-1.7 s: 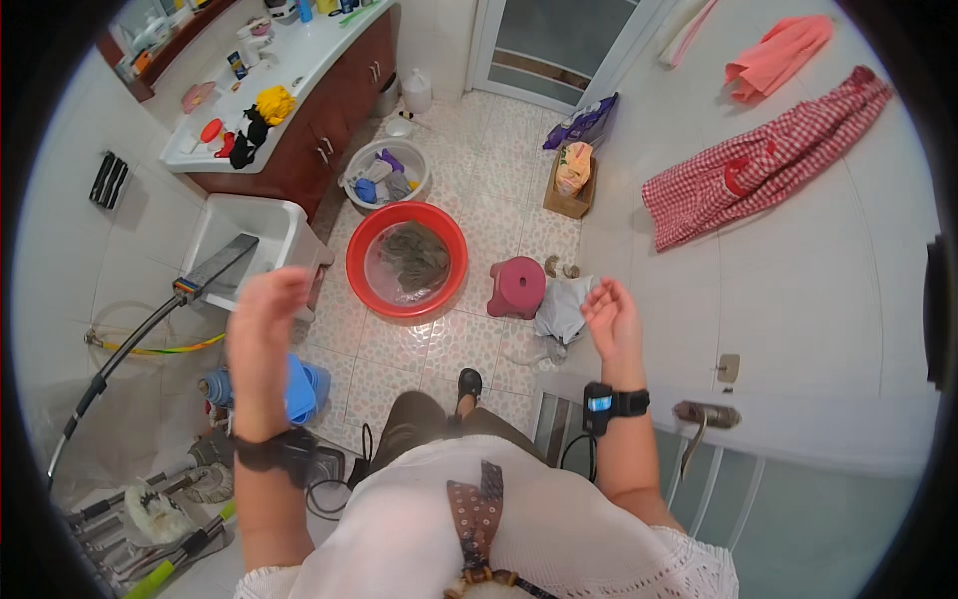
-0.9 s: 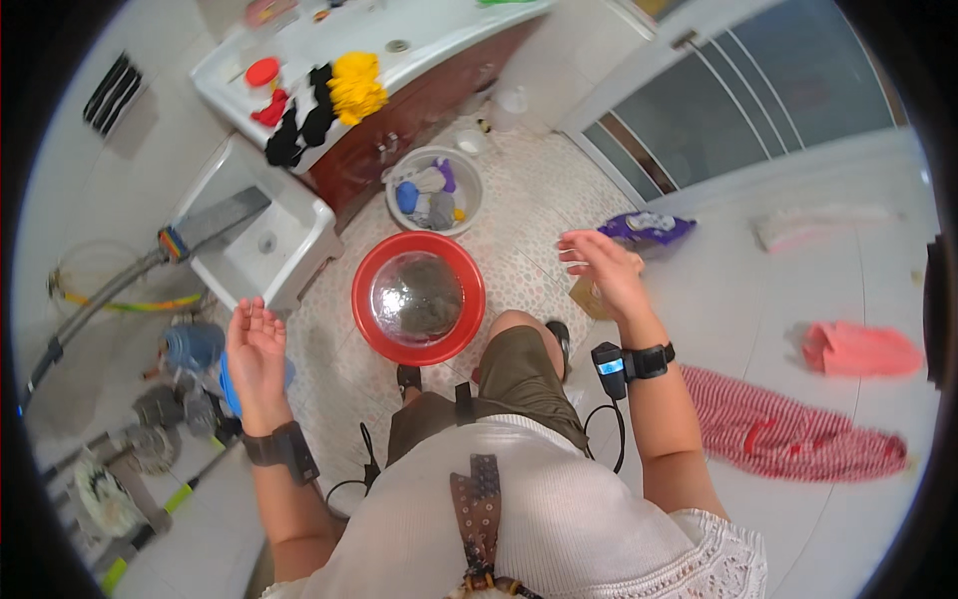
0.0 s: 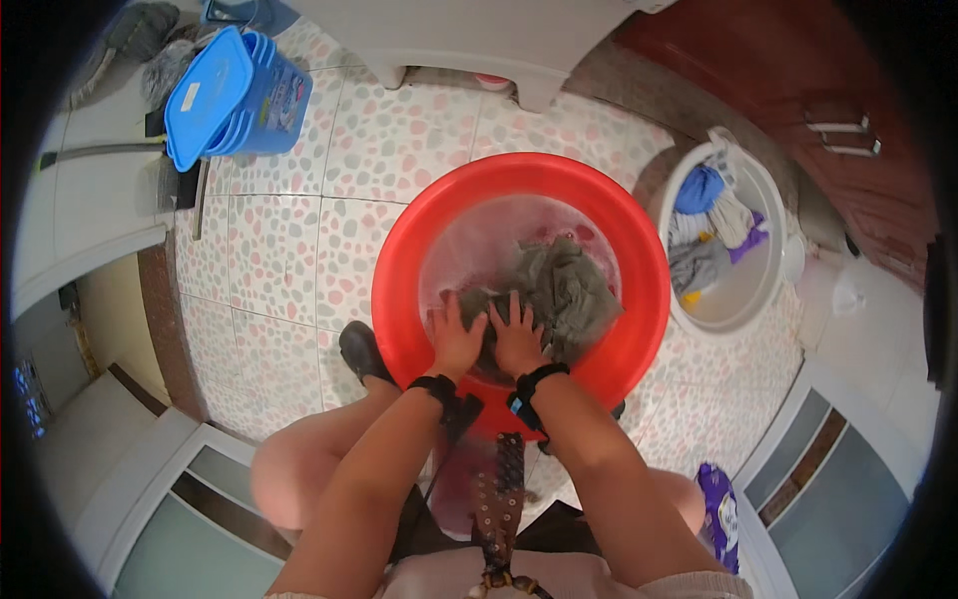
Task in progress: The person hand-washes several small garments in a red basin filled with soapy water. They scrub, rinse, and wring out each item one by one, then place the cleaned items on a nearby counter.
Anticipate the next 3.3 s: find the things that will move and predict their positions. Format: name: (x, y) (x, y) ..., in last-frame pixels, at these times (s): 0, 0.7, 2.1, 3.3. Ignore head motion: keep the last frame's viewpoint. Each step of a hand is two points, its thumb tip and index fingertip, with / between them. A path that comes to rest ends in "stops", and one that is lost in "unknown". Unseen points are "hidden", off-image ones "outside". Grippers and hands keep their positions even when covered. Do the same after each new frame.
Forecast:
olive green shorts: (551, 297) (519, 328) (532, 291) (575, 411)
left hand: (481, 316)/(458, 303) (469, 308)/(477, 294) (510, 315)/(495, 274) (482, 401)/(451, 360)
right hand: (499, 339)/(494, 307) (538, 303)/(536, 299) (559, 313)/(570, 296) (680, 435)/(678, 417)

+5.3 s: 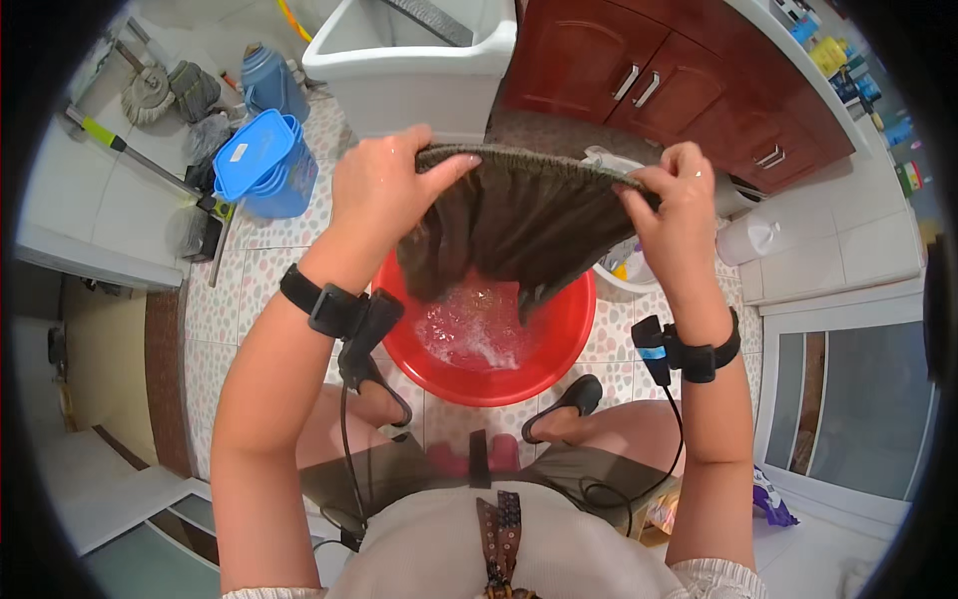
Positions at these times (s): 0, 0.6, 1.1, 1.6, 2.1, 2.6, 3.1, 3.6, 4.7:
olive green shorts: (512, 220) (477, 278) (476, 307) (477, 280) (489, 260) (461, 303) (449, 303) (455, 287) (457, 285)
left hand: (466, 162)/(427, 158) (443, 317)/(444, 293) (485, 371)/(482, 344) (467, 283)/(478, 282) (428, 248)/(474, 238) (453, 307)/(462, 311) (444, 321)/(462, 325) (473, 291)/(490, 295) (462, 300)/(486, 311)
right hand: (632, 195)/(641, 184) (515, 318)/(511, 312) (475, 365)/(486, 353) (497, 266)/(498, 264) (512, 260)/(503, 243) (502, 321)/(526, 292) (509, 347)/(500, 314) (476, 325)/(476, 315) (492, 350)/(490, 315)

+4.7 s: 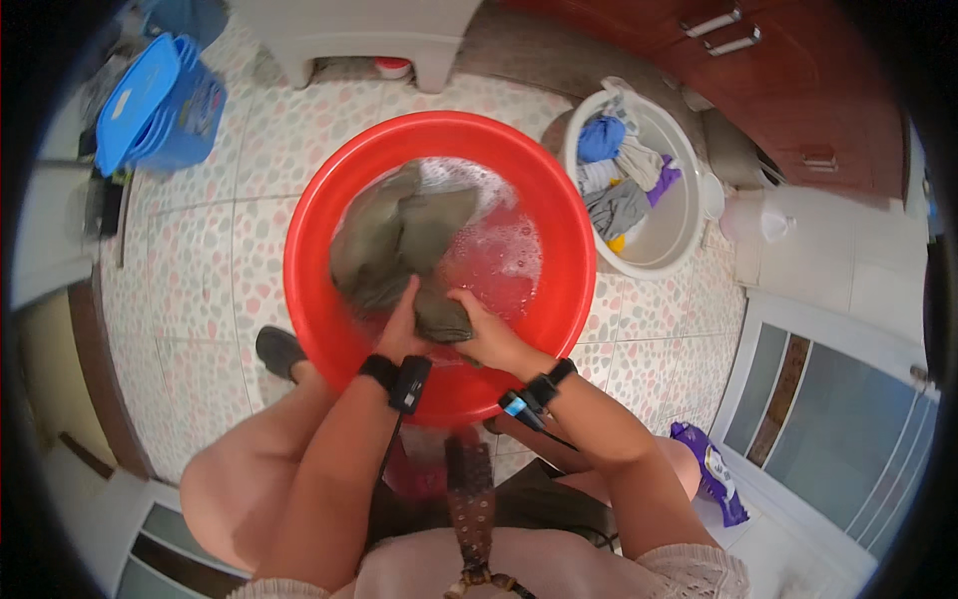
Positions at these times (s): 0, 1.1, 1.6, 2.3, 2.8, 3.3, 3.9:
olive green shorts: (407, 252) (426, 250) (435, 250) (437, 263) (442, 299) (450, 301) (431, 294)
left hand: (414, 273)/(445, 285) (414, 297)/(421, 307) (429, 266)/(458, 275) (458, 348)/(449, 333) (409, 267)/(441, 270) (437, 274)/(449, 270) (403, 283)/(394, 284)
right hand: (453, 345)/(451, 295) (461, 326)/(444, 291) (433, 319)/(443, 318) (419, 306)/(451, 271) (441, 341)/(434, 296) (434, 283)/(454, 288) (460, 313)/(436, 271)

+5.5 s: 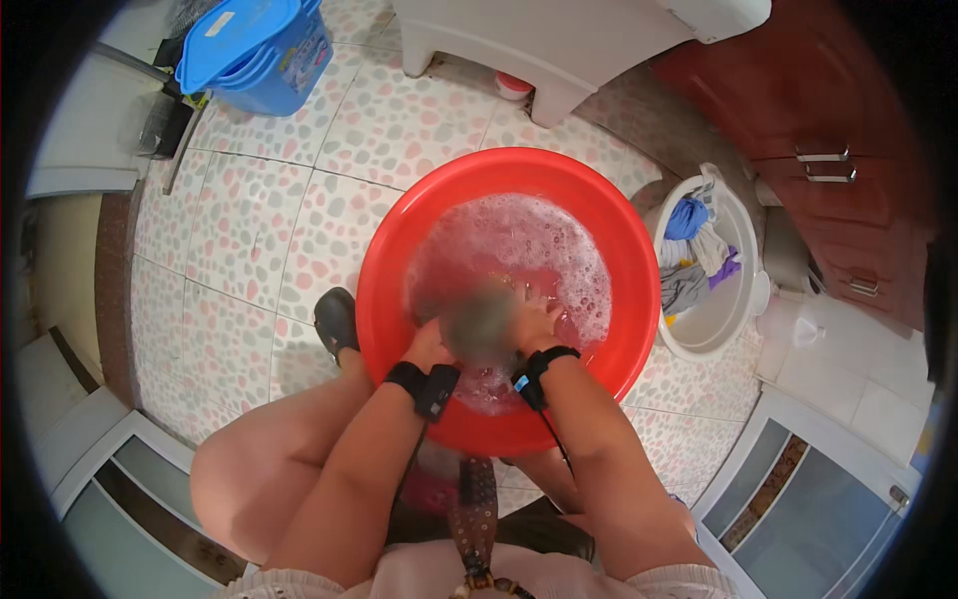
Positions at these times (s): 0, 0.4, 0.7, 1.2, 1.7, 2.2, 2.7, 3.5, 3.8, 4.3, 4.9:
olive green shorts: (482, 320) (514, 286) (536, 307) (538, 326) (519, 320) (524, 329) (515, 294) (530, 317) (534, 307) (525, 302) (512, 315)
left hand: (451, 304)/(468, 301) (466, 286)/(489, 285) (489, 299)/(564, 324) (510, 293)/(539, 298) (510, 289)/(536, 298) (520, 300)/(550, 304) (524, 296)/(531, 297) (557, 335)/(576, 337) (558, 311)/(573, 315) (539, 311)/(548, 313) (512, 310)/(536, 332)
right hand: (507, 320)/(516, 279) (562, 280)/(567, 254) (570, 322)/(572, 271) (559, 385)/(579, 359) (563, 335)/(540, 342) (536, 371)/(555, 320) (572, 328)/(554, 321) (542, 387)/(533, 356) (542, 352)/(561, 331) (568, 335)/(560, 324) (592, 305)/(536, 272)

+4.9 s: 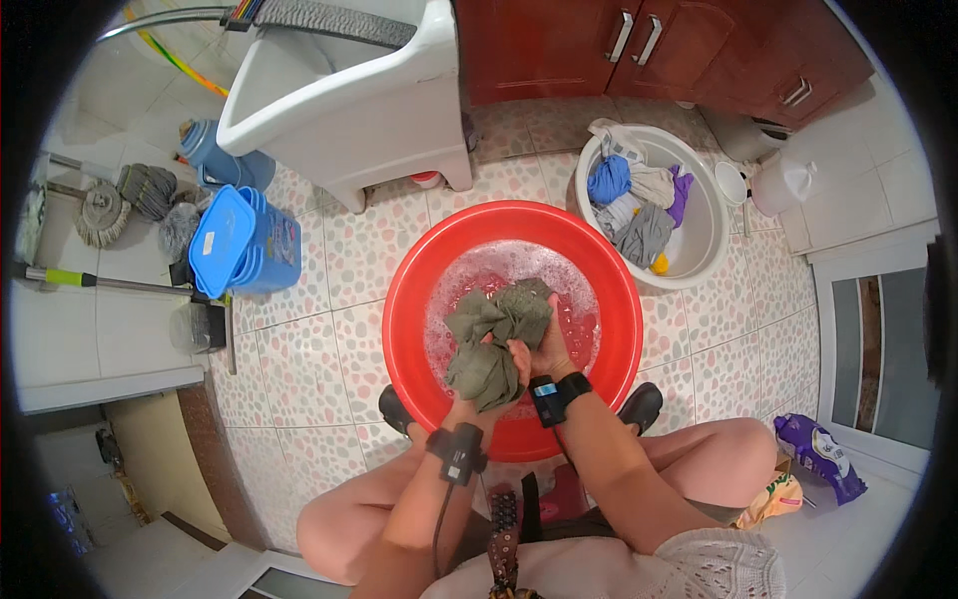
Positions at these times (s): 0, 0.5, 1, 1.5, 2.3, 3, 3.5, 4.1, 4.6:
olive green shorts: (494, 337) (516, 359) (507, 374) (495, 397) (516, 409) (498, 340) (452, 316) (460, 275) (470, 336)
left hand: (484, 333)/(509, 339) (527, 359)/(538, 365) (535, 365)/(529, 350) (480, 339)/(524, 355) (563, 369)/(562, 343) (535, 321)/(519, 307) (490, 292)/(483, 283) (486, 273)/(442, 250) (482, 273)/(504, 272)
right hand: (559, 296)/(504, 298) (510, 318)/(499, 312) (489, 322)/(493, 305) (535, 278)/(490, 296) (491, 319)/(504, 316) (496, 295)/(503, 262) (518, 330)/(508, 292) (470, 332)/(488, 289) (509, 353)/(503, 293)

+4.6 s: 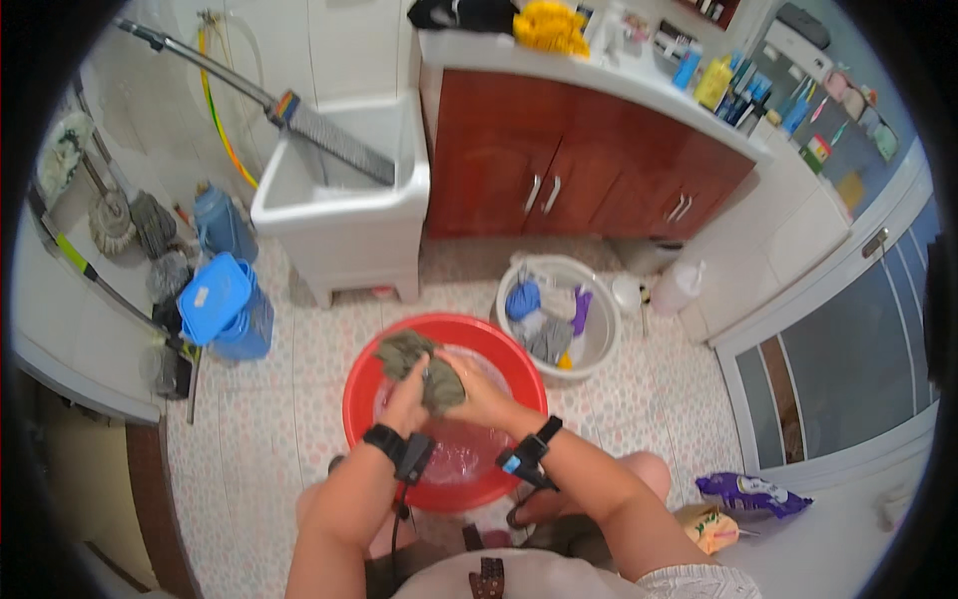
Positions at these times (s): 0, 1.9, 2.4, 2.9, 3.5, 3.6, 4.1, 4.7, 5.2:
olive green shorts: (422, 371) hidden hidden (603, 45) (603, 45) hidden hidden hidden hidden
grey garment: (549, 340) (549, 340) (553, 329) (481, 365) (463, 358) (456, 366) (443, 401) (439, 395) (447, 413)
left hand: (426, 351)/(440, 354) (399, 373)/(406, 371) (396, 360)/(405, 359) (433, 355)/(452, 358) (437, 363)/(432, 345) (423, 351)/(421, 338) (417, 376)/(432, 369) (396, 373)/(414, 366) (406, 414)/(406, 409)
right hand: (443, 401)/(440, 359) (560, 263)/(576, 254) (573, 319)/(581, 299) (533, 371)/(511, 334) (482, 368)/(480, 333) (483, 375)/(485, 334) (504, 388)/(500, 371) (468, 419)/(473, 407) (490, 414)/(476, 401)

